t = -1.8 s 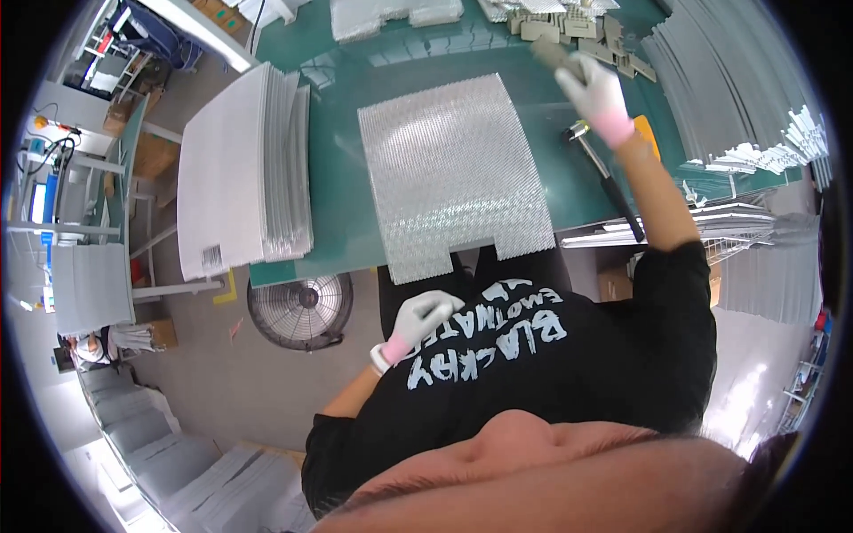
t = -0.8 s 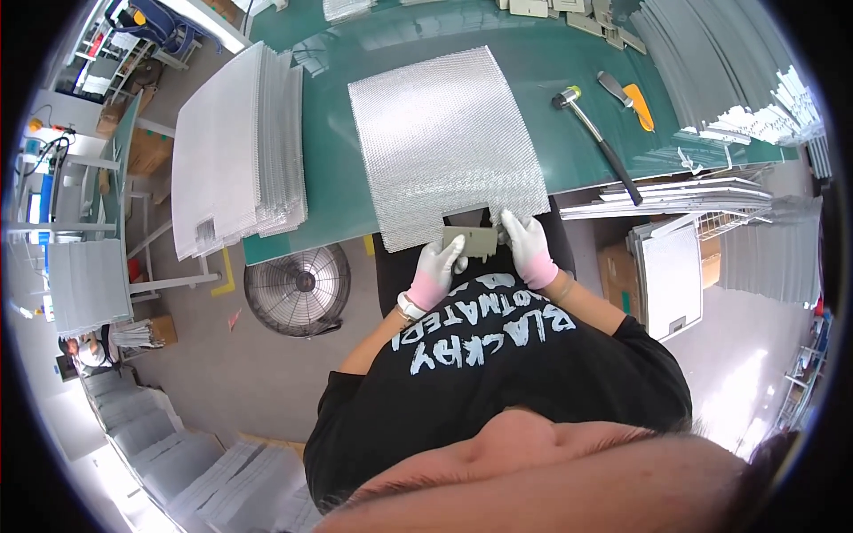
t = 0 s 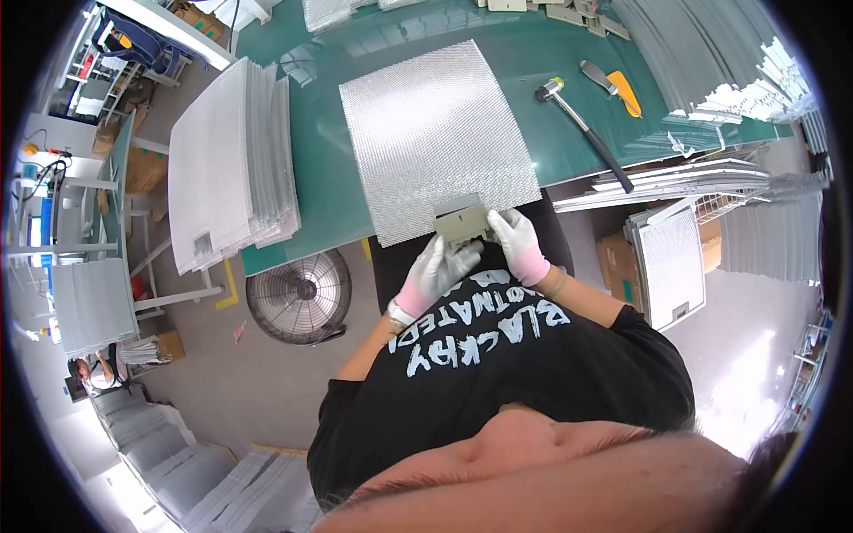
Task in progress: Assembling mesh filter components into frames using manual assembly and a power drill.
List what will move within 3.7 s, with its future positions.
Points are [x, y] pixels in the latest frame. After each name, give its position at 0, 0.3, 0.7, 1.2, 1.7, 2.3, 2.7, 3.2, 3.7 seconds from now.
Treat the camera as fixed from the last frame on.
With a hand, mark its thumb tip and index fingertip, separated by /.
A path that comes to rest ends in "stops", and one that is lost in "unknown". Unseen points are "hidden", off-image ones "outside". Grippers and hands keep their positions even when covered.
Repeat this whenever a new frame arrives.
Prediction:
silver metal mesh sheet: [437, 137] [437, 137] [468, 155] [462, 157] [457, 102] [442, 97] stops
beige plastic latch: [461, 224] [475, 221] [532, 226] [530, 219] [498, 189] [458, 153] stops
bendable aluminum frame strip: hidden hidden hidden hidden hidden [671, 195] [678, 195] [573, 231] [504, 314]
left hand: [441, 240]/[463, 230] [459, 223]/[464, 205] [516, 208]/[515, 163] [511, 203]/[510, 162] [489, 188]/[501, 163] [478, 259]/[485, 251] [494, 256]/[499, 242] [292, 250]/[351, 238] [353, 226]/[387, 236]
right hand: [487, 214]/[483, 227] [470, 228]/[457, 237] [544, 210]/[526, 208] [531, 201]/[521, 199] [567, 204]/[578, 202] [592, 202]/[589, 206] [617, 194]/[612, 202] [673, 199]/[658, 194] [682, 85]/[666, 94]

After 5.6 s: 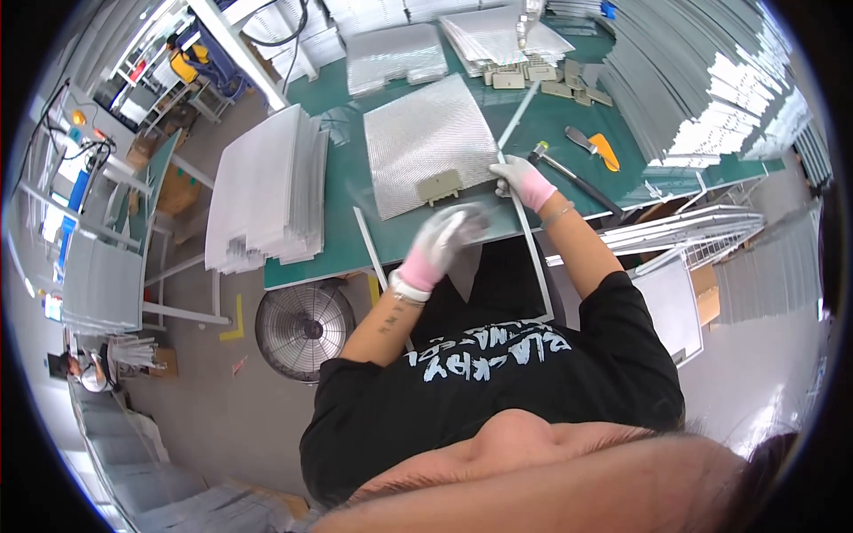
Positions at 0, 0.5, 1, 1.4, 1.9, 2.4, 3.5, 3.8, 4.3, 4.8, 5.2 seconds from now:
silver metal mesh sheet: [429, 140] [429, 140] [447, 142] [431, 129] [410, 123] outside [423, 79] [423, 84] [434, 110] [432, 117] [436, 130]
beige plastic latch: [439, 185] [439, 185] [454, 175] [448, 180] [437, 203] [396, 111] [440, 158] [435, 149] [437, 151] [445, 166] [444, 173]
bendable aluminum frame strip: [482, 333] [478, 344] [483, 341] [473, 343] [466, 328] [443, 228] [452, 207] [446, 199] stops
left hand: [449, 206]/[463, 197] [355, 197]/[358, 186] [355, 182]/[372, 175] [374, 196]/[362, 176] [334, 242]/[330, 225] [285, 160]/[271, 138] [373, 184]/[367, 160] [328, 133]/[324, 120] [341, 154]/[324, 134] [341, 170]/[326, 153] [361, 179]/[350, 168]
right hand: [489, 166]/[492, 168] [503, 166]/[498, 161] [522, 167]/[515, 157] [526, 168]/[516, 159] [530, 179]/[519, 152] [519, 86]/[506, 65] [518, 142]/[511, 122] [527, 76]/[525, 72] [541, 97]/[541, 97] [521, 109]/[516, 89] [522, 129]/[521, 111]

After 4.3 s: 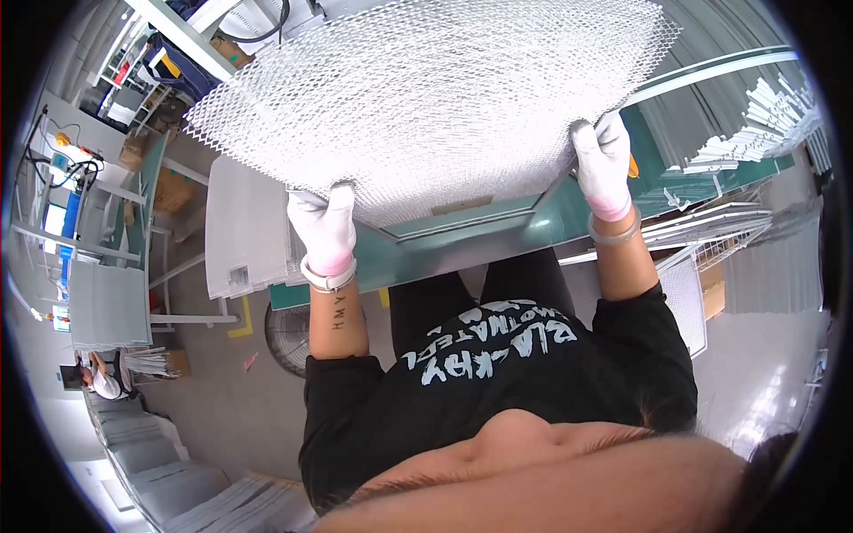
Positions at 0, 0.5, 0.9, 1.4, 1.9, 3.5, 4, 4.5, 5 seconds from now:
silver metal mesh sheet: [453, 140] [444, 138] [452, 154] [453, 159] [451, 157] [502, 302] [498, 310] [496, 311] [465, 184]
beige plastic latch: [461, 204] [461, 204] [464, 215] [465, 217] [467, 222] [479, 231] [472, 236] [473, 237] [472, 222]
left hand: [344, 185]/[322, 164] [344, 195]/[325, 175] [367, 206]/[353, 187] [360, 198]/[348, 174] [318, 154]/[313, 143] [427, 312]/[447, 284] [423, 277]/[444, 253] [407, 260]/[421, 247] [423, 239]/[405, 232]
right hand: [574, 118]/[574, 118] [550, 130]/[544, 103] [547, 147]/[545, 123] [552, 148]/[544, 118] [574, 102]/[565, 85] [619, 317]/[600, 306] [605, 322]/[597, 316] [614, 316]/[598, 314] [589, 135]/[580, 143]

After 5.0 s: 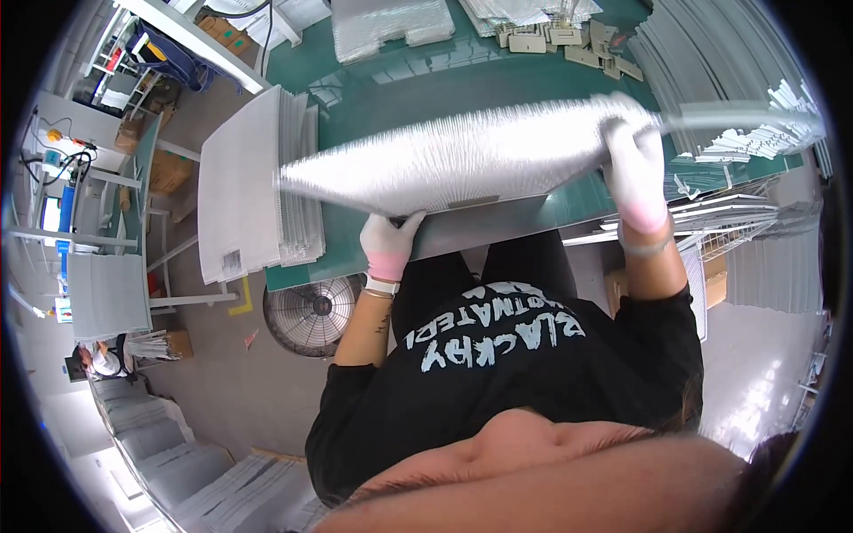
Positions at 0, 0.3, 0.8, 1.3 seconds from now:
silver metal mesh sheet: [467, 163] [458, 128] [451, 149] [462, 143]
left hand: [422, 218]/[403, 210] [421, 212]/[392, 204] [314, 147]/[313, 157] [314, 140]/[320, 140]
right hand: [602, 118]/[592, 125] [565, 54]/[549, 49] [570, 84]/[562, 71] [575, 84]/[631, 13]

